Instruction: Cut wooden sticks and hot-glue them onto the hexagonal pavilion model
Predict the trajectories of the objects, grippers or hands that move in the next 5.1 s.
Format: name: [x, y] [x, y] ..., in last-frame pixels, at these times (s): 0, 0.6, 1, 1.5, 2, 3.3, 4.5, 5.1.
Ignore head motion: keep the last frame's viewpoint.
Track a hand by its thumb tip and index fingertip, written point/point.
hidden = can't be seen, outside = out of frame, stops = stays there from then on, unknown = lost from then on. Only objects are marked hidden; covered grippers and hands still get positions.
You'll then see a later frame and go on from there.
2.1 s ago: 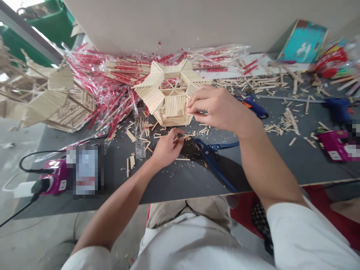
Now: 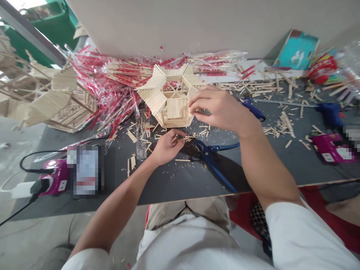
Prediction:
right hand: [196, 112]/[190, 117] [198, 108]/[190, 110] [198, 110]/[191, 111] [197, 110]/[190, 112] [197, 108]/[187, 111] [201, 102]/[197, 104] [195, 103]/[189, 108] [200, 99]/[195, 102]

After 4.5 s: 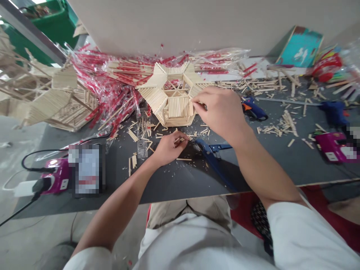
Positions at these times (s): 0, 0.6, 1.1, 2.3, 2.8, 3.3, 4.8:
blue hot glue gun: [254, 108] [254, 108] [254, 108] hidden [246, 104] [247, 102] [256, 87]
left hand: [186, 142]/[188, 141] [186, 141]/[188, 141] [185, 142]/[188, 142] [186, 139]/[187, 138] [183, 136]/[185, 134] [195, 105]/[192, 95] [189, 102]/[191, 102]
right hand: [197, 101]/[191, 106] [202, 97]/[197, 100] [197, 102]/[190, 105] [215, 101]/[201, 97] [239, 111]/[253, 106] [243, 107]/[252, 102] [241, 98]/[255, 91]

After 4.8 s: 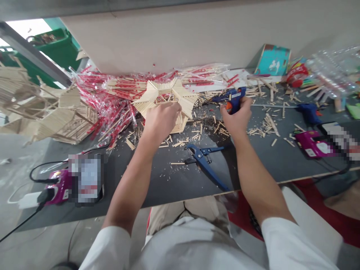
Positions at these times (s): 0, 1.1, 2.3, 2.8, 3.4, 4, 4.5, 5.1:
blue hot glue gun: [233, 97] [216, 101] [214, 101] [214, 99] [214, 97] [239, 93] [232, 108] [230, 113]
left hand: [177, 113]/[179, 112] [148, 124]/[154, 121] [158, 110]/[163, 110] [160, 115]/[165, 108] [163, 121]/[164, 121] [165, 122]/[164, 125] [177, 128]/[173, 125] [184, 142]/[183, 138]
right hand: [223, 106]/[235, 100] [210, 114]/[216, 100] [210, 114]/[216, 98] [212, 111]/[216, 98] [212, 110]/[217, 96] [223, 105]/[235, 100] [227, 104]/[229, 102] [184, 136]/[184, 145]

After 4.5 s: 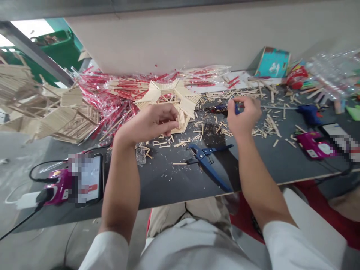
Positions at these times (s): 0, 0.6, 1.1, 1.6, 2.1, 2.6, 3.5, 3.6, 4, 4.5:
short wooden stick: hidden [186, 138] [185, 132] [184, 129] [183, 129] [189, 122] [187, 117] stops
left hand: [181, 127]/[177, 125] [188, 140]/[186, 137] [185, 131]/[182, 128] [180, 129]/[179, 128] [178, 128]/[177, 128] [174, 116]/[177, 116] [179, 126]/[176, 122] [182, 125]/[180, 113] [188, 125]/[185, 112] [185, 123]/[185, 113]
right hand: [229, 104]/[231, 102] [188, 135]/[187, 144] [186, 130]/[187, 137] [185, 132]/[185, 136] [183, 134]/[183, 134] [189, 125]/[191, 131] [186, 118]/[189, 128] stops

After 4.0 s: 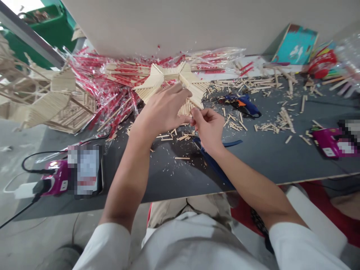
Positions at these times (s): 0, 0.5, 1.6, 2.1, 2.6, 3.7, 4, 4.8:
left hand: [194, 116]/[191, 101] [191, 114]/[191, 102] [189, 113]/[190, 103] [187, 98]/[189, 100] [188, 98]/[189, 105] [182, 88]/[183, 88] [170, 84]/[170, 87] [181, 114]/[182, 98]
right hand: [192, 107]/[195, 121] [194, 109]/[195, 122] [192, 108]/[198, 121] [192, 109]/[197, 121] [193, 109]/[194, 121] [193, 111]/[194, 121] [193, 130]/[202, 133] unknown

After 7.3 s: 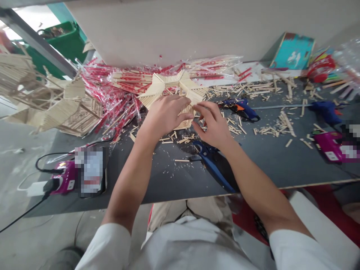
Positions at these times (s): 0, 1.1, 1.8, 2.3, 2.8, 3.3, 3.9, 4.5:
left hand: [194, 113]/[192, 104] [194, 117]/[194, 111] [192, 115]/[201, 109] [193, 115]/[203, 109] [193, 115]/[201, 114] [172, 105]/[172, 104] [130, 132]/[132, 125] [165, 156]/[167, 151]
right hand: [196, 122]/[192, 107] [194, 123]/[191, 108] [197, 122]/[192, 108] [197, 123]/[192, 106] [197, 122]/[192, 107] [198, 124]/[195, 107] [206, 115]/[202, 107] [206, 114]/[202, 107]

